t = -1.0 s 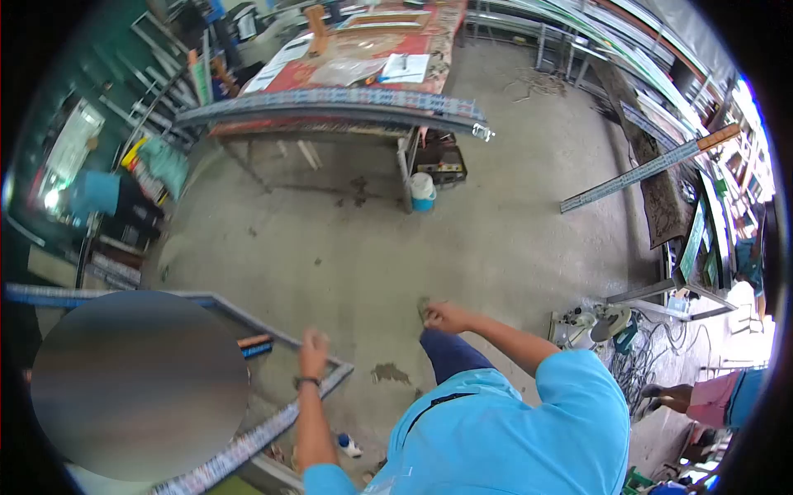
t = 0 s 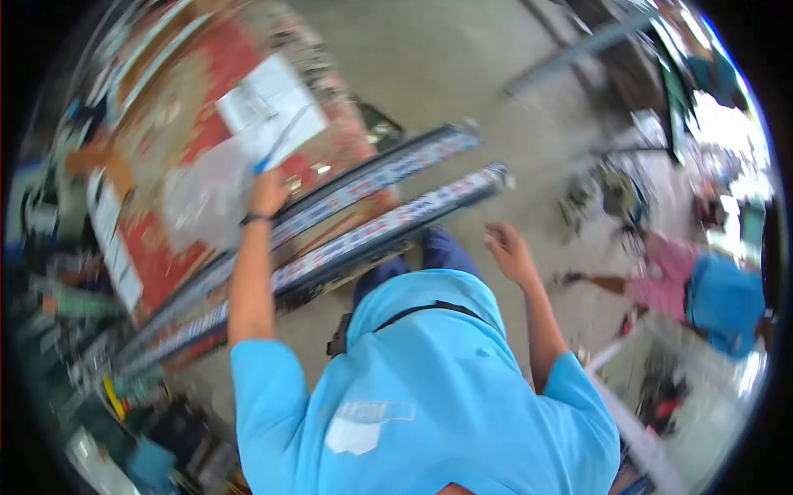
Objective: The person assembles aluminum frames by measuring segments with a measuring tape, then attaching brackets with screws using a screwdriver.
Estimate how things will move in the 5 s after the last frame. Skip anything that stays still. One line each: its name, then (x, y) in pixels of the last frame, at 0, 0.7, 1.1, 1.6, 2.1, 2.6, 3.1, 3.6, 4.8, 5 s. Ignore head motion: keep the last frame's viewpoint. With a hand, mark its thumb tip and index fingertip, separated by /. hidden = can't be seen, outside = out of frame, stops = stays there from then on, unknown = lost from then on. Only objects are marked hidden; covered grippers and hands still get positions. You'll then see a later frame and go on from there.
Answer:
small metal corner bracket: hidden (369, 170) (509, 198) (503, 191) (507, 183) (503, 179) (503, 181) (502, 180) hidden hidden
left hand: (293, 186)/(282, 185) (364, 178)/(368, 172) (507, 200)/(512, 192) (501, 196)/(499, 187) (474, 208)/(474, 167) (469, 211)/(469, 171) (469, 210)/(470, 171) (469, 210)/(471, 172) (463, 213)/(471, 177) (425, 221)/(415, 191)
right hand: (487, 239)/(488, 228) (487, 217)/(483, 211) (511, 202)/(504, 197) (506, 197)/(500, 195) (514, 182)/(512, 183) (509, 181)/(507, 181) (509, 179)/(510, 180) (510, 178)/(504, 178) (512, 194)/(513, 159) (517, 179)/(517, 150)

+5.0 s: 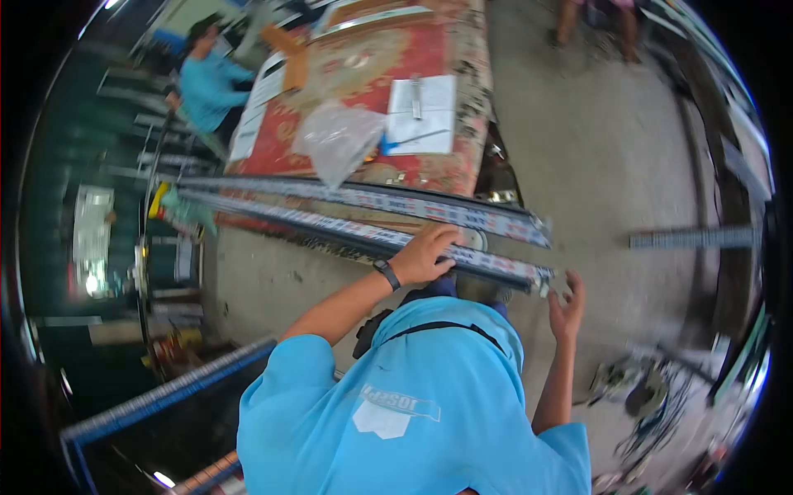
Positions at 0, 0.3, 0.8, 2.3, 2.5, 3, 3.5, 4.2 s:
left hand: (450, 261)/(458, 235) (365, 206)/(355, 186) (433, 217)/(442, 196) (729, 154)/(726, 164) (726, 154)/(725, 161) (726, 134)/(724, 141) (722, 174)/(720, 181) (717, 293)/(714, 291)
right hand: (551, 293)/(568, 271) (532, 252)/(546, 233) (526, 281)/(547, 268) (720, 355)/(719, 356) (729, 328)/(728, 330) (758, 207)/(750, 207) unknown

